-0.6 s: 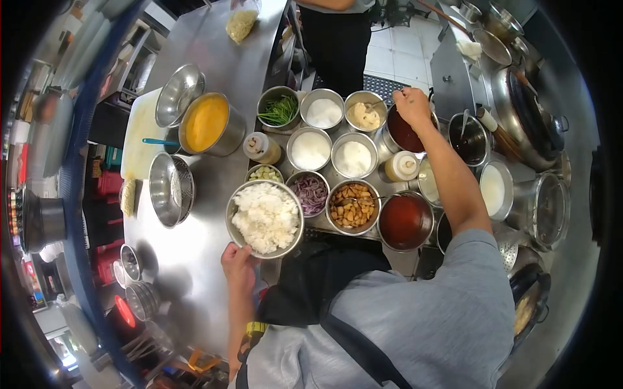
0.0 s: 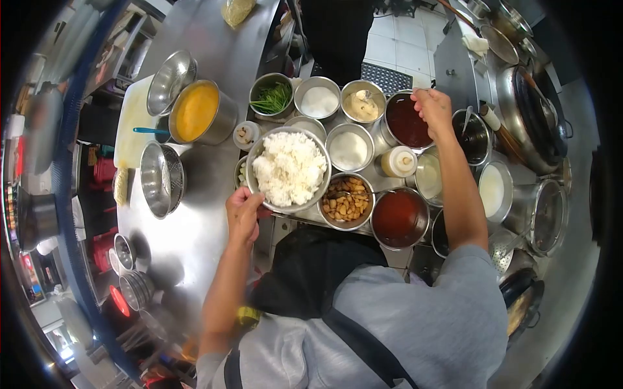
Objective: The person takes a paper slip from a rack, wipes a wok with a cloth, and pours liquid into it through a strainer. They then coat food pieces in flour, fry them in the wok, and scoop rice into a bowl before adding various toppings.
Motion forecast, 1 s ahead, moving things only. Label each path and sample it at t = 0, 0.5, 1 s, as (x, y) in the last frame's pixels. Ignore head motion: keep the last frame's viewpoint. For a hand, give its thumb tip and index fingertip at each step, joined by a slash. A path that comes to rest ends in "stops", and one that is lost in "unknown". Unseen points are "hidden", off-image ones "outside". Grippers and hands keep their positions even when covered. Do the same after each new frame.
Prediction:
steel bowl of white rice: (288, 169) (297, 157) (276, 186)
small metal seasoning spoon: (400, 100) (381, 95) (375, 100)
left hand: (261, 193)/(259, 197) (269, 181)/(266, 185) (251, 212)/(249, 216)
right hand: (415, 90)/(413, 99) (400, 85)/(404, 92) (393, 88)/(396, 95)

